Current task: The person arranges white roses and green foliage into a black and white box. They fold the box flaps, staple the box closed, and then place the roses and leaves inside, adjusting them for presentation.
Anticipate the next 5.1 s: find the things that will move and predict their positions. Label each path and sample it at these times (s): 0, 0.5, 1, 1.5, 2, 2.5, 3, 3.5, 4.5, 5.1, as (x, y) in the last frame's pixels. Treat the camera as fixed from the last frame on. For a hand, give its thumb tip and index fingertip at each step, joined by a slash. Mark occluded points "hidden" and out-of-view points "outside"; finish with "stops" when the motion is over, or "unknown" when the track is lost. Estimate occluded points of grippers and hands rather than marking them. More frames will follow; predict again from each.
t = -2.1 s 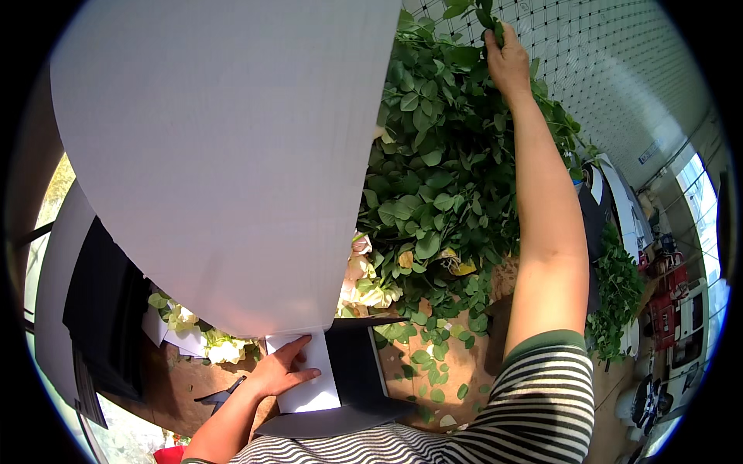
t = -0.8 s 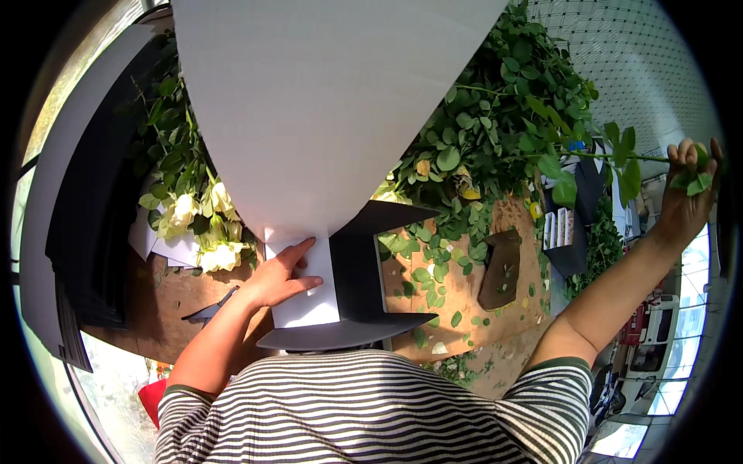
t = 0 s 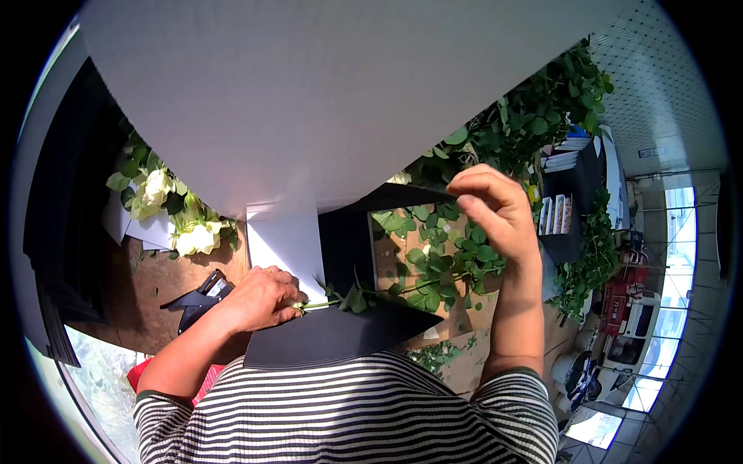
white rose with leafy stem: (360, 299) (347, 294) (367, 257) (369, 290) (369, 293) (356, 298) (342, 300) (334, 295) (345, 292) (345, 292)
pale pink rosebud with stem: hidden (458, 83) (651, 247) (363, 237) (349, 237) (344, 281) (333, 287) (334, 286) (341, 280) (341, 280)
small bunch of cream and pink roses: hidden hidden hidden hidden hidden hidden hidden outside outside (669, 227)
left hand: (298, 315)/(301, 300) (291, 312)/(295, 294) (293, 265)/(298, 250) (304, 295)/(306, 280) (296, 307)/(306, 289) (285, 314)/(293, 302) (297, 316)/(298, 281) (292, 316)/(289, 285) (267, 307)/(270, 275) (445, 9)/outside
right hand: (459, 204)/(452, 185) (462, 87)/(460, 67) (691, 278)/(697, 239) (391, 296)/(387, 287) (328, 254)/(325, 240) (324, 282)/(311, 275) (319, 290)/(315, 284) outside outside (679, 230)/(677, 205)

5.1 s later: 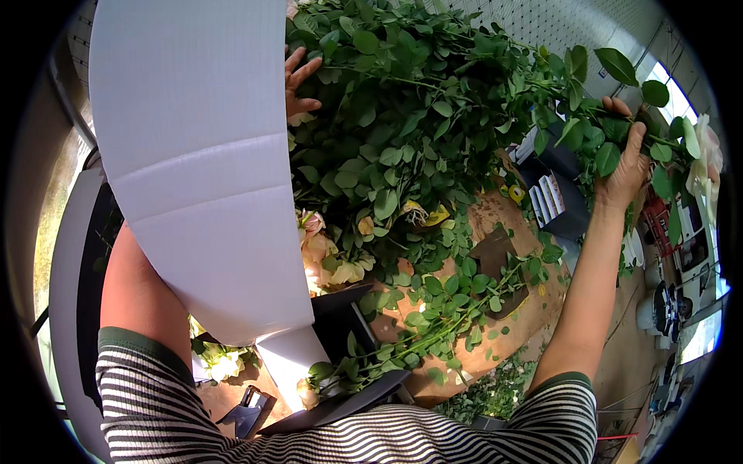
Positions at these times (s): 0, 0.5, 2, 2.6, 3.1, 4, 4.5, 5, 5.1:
white rose with leafy stem: (377, 370) (377, 370) (386, 359) (399, 359) (394, 357) (396, 364) (404, 360) stops
small bunch of cream and pink roses: (627, 130) (656, 157) (374, 312) (342, 325) (317, 338) (311, 364) (336, 361) (333, 372) (331, 373)
large open pink rose: hidden hidden (354, 282) (318, 325) (314, 327) (307, 332) (312, 335) (302, 347) (303, 349)
left hand: (310, 101)/(315, 57) (316, 108)/(308, 72) (312, 400)/(303, 373) (323, 401)/(312, 376) (317, 401)/(312, 378) (308, 389)/(286, 365) (320, 401)/(301, 368) (324, 401)/(308, 369) (322, 401)/(308, 371)
right hand: (638, 125)/(622, 100) (704, 148)/(701, 150) (430, 328)/(411, 321) (383, 321)/(375, 299) (317, 347)/(304, 339) (320, 366)/(308, 361) (338, 335)/(328, 327) (327, 341)/(310, 341) (330, 343)/(311, 344)

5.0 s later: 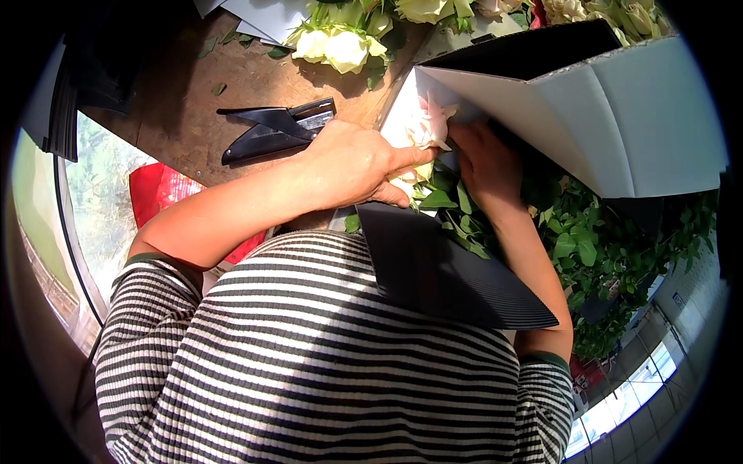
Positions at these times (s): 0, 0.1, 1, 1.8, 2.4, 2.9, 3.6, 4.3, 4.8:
small bunch of cream and pink roses: (441, 186) (441, 186) (460, 207) (489, 201) (479, 194) (486, 200) (491, 207) (485, 204) (483, 200)
large open pink rose: (432, 122) (431, 125) (488, 147) outside hidden hidden hidden hidden hidden
left hand: (399, 205)/(422, 153) (400, 204)/(424, 157) (398, 205)/(412, 183) (387, 190)/(407, 159) (385, 193)/(404, 164) (385, 196)/(402, 166) (387, 196)/(408, 169) stops
right hand: (461, 148)/(449, 128) (462, 153)/(448, 132) (490, 169)/(497, 144) outside (686, 189)/(699, 196) (700, 259)/(709, 261) (695, 241)/(703, 237) (640, 206)/(643, 198) (633, 186)/(641, 172)

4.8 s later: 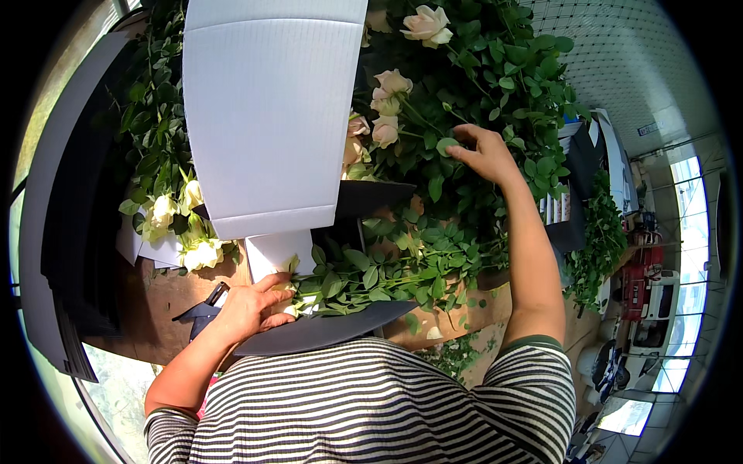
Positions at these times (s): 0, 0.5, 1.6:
bunch of four blush roses: (427, 128) (475, 119) (529, 200)
left hand: (291, 320)/(290, 296) (292, 321)/(291, 295) (280, 302)/(283, 266)
right hand: (459, 145)/(459, 127) (502, 130)/(503, 124) (534, 213)/(534, 198)

